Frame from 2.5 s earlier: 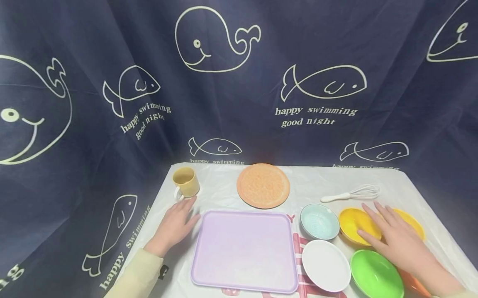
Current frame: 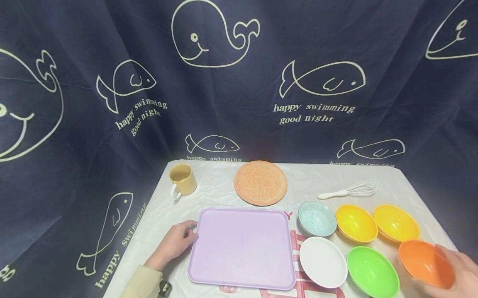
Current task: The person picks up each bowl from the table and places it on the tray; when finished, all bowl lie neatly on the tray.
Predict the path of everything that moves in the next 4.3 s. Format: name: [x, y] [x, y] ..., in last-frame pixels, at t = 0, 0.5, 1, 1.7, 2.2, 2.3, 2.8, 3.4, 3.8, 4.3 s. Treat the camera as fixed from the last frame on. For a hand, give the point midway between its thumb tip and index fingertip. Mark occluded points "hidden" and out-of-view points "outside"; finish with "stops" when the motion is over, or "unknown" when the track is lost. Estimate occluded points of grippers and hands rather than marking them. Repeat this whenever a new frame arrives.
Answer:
orange bowl: [426, 264] [406, 243] [349, 220] [292, 206] [252, 205] [245, 206] [223, 210] [212, 213] [206, 213] [206, 213]
right hand: [432, 262] [409, 243] [354, 220] [296, 206] [257, 204] [250, 205] [227, 211] [217, 212] [211, 213] [210, 212]

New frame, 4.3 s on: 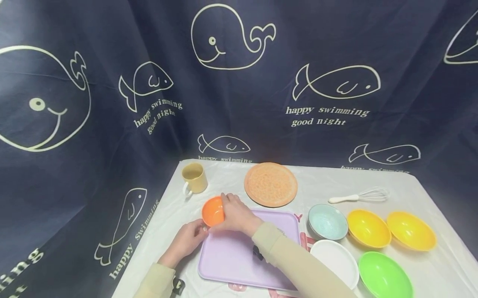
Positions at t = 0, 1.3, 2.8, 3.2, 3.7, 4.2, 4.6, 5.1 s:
yellow bowl: [411, 232] [411, 232] [408, 228] [410, 226] [407, 216] [367, 208] [327, 202] [274, 215]
right hand: [220, 211] [359, 205] [418, 229] [422, 228] [415, 218] [374, 210] [331, 203] [278, 215]

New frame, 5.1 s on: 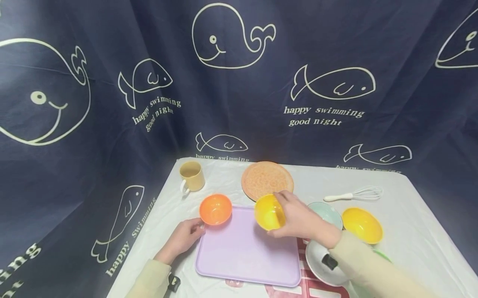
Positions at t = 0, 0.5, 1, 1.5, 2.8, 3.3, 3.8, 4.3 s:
yellow bowl: [271, 213] [234, 235] [216, 248] [208, 253] [206, 258] stops
right hand: [276, 213] [238, 236] [219, 249] [212, 252] [209, 258] [261, 232] [333, 236] [383, 262]

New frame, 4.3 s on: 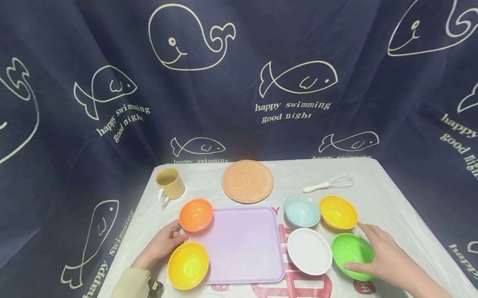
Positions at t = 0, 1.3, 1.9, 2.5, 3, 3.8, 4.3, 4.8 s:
green bowl: [355, 257] [355, 256] [352, 238] [286, 209] [242, 211] [228, 212] stops
right hand: [357, 247] [360, 257] [354, 239] [289, 209] [246, 211] [231, 212] [231, 212] [265, 201]

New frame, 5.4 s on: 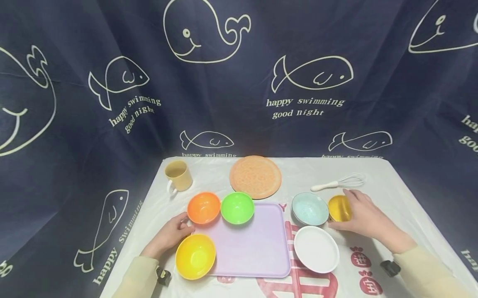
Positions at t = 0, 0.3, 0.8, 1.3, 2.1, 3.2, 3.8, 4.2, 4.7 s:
yellow bowl: [346, 210] [346, 210] [344, 210] [346, 209] [322, 209] [244, 248] [234, 253] stops
right hand: [342, 208] [351, 211] [349, 212] [353, 211] [325, 209] [247, 248] [235, 252] [236, 253] [267, 240]

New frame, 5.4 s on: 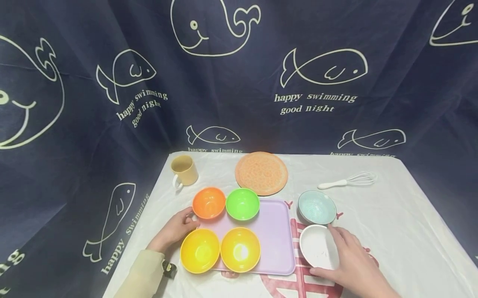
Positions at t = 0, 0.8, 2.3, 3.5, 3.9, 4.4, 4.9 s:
white bowl: [322, 248] [321, 248] [282, 254] stops
light blue bowl: [317, 208] [317, 208] [317, 208] [317, 208] [315, 207] [314, 206] [304, 199]
right hand: [323, 249] [323, 249] [285, 256] [314, 214] [320, 208] [317, 207] [311, 201]

